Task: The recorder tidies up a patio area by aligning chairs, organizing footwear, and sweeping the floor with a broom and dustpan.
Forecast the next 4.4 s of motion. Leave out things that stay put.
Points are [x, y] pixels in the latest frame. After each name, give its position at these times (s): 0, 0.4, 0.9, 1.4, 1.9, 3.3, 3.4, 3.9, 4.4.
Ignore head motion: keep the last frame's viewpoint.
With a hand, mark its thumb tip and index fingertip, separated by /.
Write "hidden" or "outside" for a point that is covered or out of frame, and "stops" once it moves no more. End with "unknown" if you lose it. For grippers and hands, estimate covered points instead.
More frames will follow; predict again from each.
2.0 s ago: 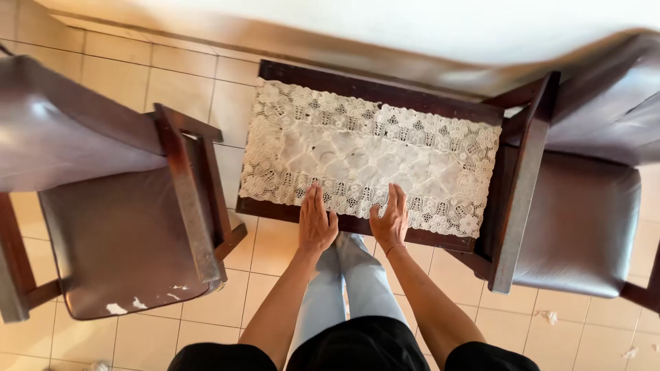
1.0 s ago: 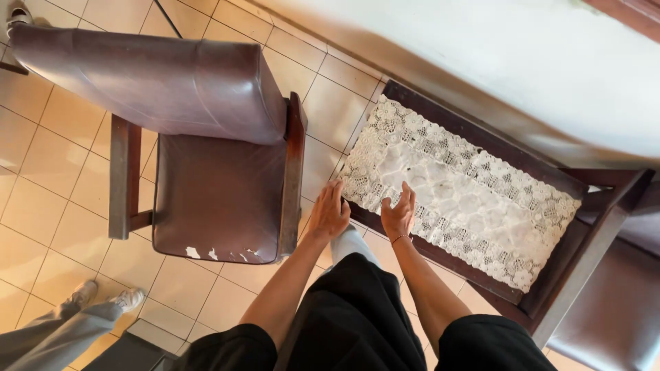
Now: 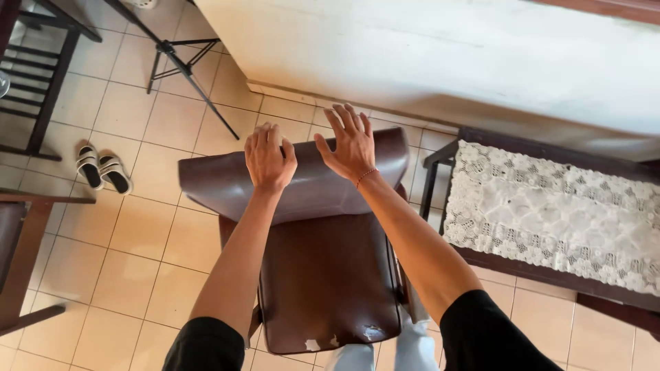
brown leather armchair with peeling seat: [315, 222] [317, 219] [320, 222] [319, 222] [320, 224] [351, 223] [351, 224] [332, 216] [328, 211]
left hand: [284, 139]/[277, 126] [258, 144]/[251, 139] [260, 149]/[243, 122] [263, 147]/[242, 125] [264, 147]/[244, 169] [336, 147]/[306, 167] [334, 147]/[305, 167] [286, 144]/[266, 161] [274, 139]/[255, 161]
right hand: [317, 136]/[327, 108] [306, 142]/[315, 124] [307, 143]/[317, 129] [300, 141]/[319, 112] [295, 147]/[327, 153] [378, 158]/[404, 179] [379, 158]/[403, 176] [346, 146]/[370, 167] [333, 135]/[358, 157]

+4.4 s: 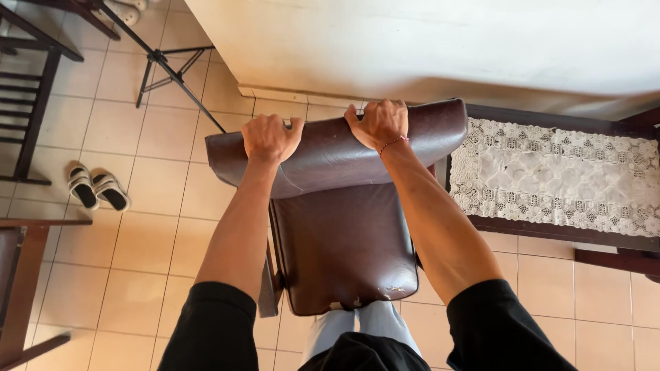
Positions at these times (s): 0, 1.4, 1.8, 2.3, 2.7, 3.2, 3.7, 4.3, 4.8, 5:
brown leather armchair with peeling seat: [339, 196] [373, 179] [378, 173] [378, 171] [378, 169] [369, 164] [345, 153] [354, 148] [368, 146] [374, 145]
left hand: [295, 115]/[278, 141] [349, 88]/[327, 95] [356, 82]/[334, 103] [348, 83]/[329, 104] [350, 83]/[327, 106] [341, 78]/[319, 97] [299, 74]/[280, 98] [316, 68]/[297, 93] [337, 62]/[317, 84] [348, 56]/[328, 77]
right hand: [351, 105]/[373, 125] [409, 89]/[419, 107] [420, 85]/[426, 107] [418, 84]/[423, 101] [444, 86]/[466, 111] [439, 88]/[455, 109] [402, 66]/[421, 85] [417, 62]/[432, 82] [450, 65]/[459, 83] [457, 66]/[467, 83]

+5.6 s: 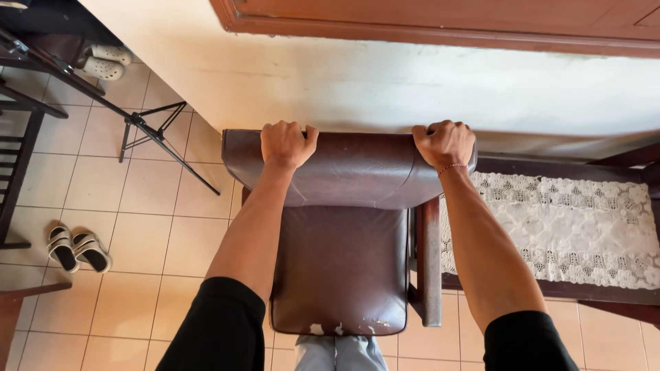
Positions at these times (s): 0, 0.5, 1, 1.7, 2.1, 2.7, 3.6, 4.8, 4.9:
brown leather armchair with peeling seat: [342, 214] [344, 200] [346, 189] [348, 174] [348, 168] [352, 164] [346, 164] [331, 151] [331, 150]
left hand: [308, 124]/[295, 143] [309, 108]/[297, 128] [313, 99]/[299, 118] [321, 83]/[310, 99] [323, 78]/[310, 97] [329, 73]/[314, 90] [325, 74]/[308, 90] [302, 67]/[289, 84] [302, 68]/[288, 85]
right hand: [426, 128]/[434, 148] [418, 116]/[426, 134] [418, 106]/[425, 120] [423, 92]/[429, 108] [422, 88]/[427, 104] [428, 84]/[432, 100] [428, 85]/[435, 101] [402, 69]/[413, 83] [403, 68]/[413, 83]

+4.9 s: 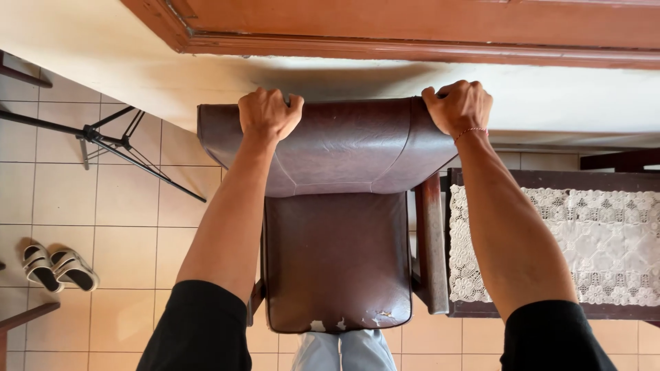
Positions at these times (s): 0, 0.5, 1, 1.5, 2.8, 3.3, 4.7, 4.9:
brown leather armchair with peeling seat: [335, 198] [342, 197] [347, 191] [344, 190] [351, 208] [356, 229] hidden hidden
left hand: [293, 95]/[276, 118] [303, 93]/[286, 116] [311, 85]/[292, 106] [307, 79]/[290, 104] [318, 161]/[306, 122] [344, 252]/[339, 229] outside outside
right hand: [429, 90]/[440, 107] [442, 93]/[453, 100] [452, 94]/[462, 106] [459, 87]/[461, 109] [428, 164]/[449, 120] [449, 283]/[465, 260] outside outside

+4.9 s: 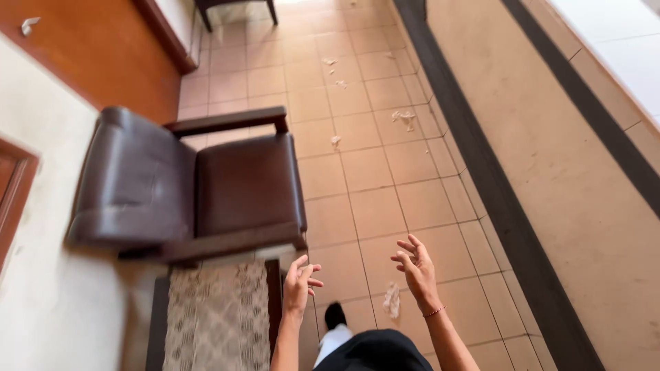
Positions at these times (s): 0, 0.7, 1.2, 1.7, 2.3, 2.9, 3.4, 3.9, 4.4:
left hand: [308, 266]/[306, 256] [345, 108]/[342, 110] [346, 52]/[350, 56] outside outside outside outside outside outside
right hand: [401, 252]/[410, 235] [422, 91]/[423, 90] [405, 26]/[406, 28] outside outside outside outside outside outside

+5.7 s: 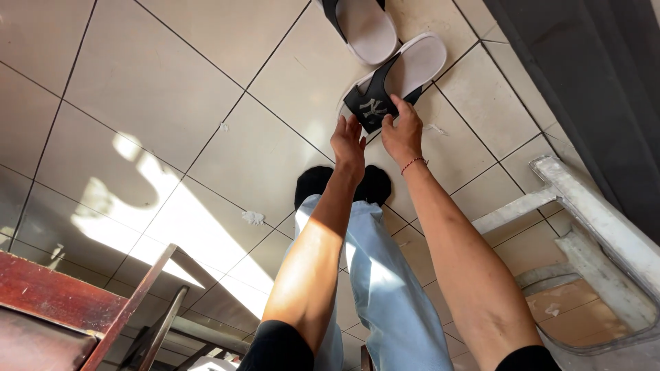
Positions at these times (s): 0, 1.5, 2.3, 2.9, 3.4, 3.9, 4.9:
white slide sandal with black NY strap: [392, 85] outside outside outside outside outside outside
beige plastic stool: [577, 278] [577, 278] [577, 278] [590, 310] [629, 322] [655, 344] [655, 344]
left hand: [339, 117]/[353, 113] outside outside outside outside outside [654, 366]/outside
right hand: [389, 114]/[394, 93] outside outside outside outside outside outside

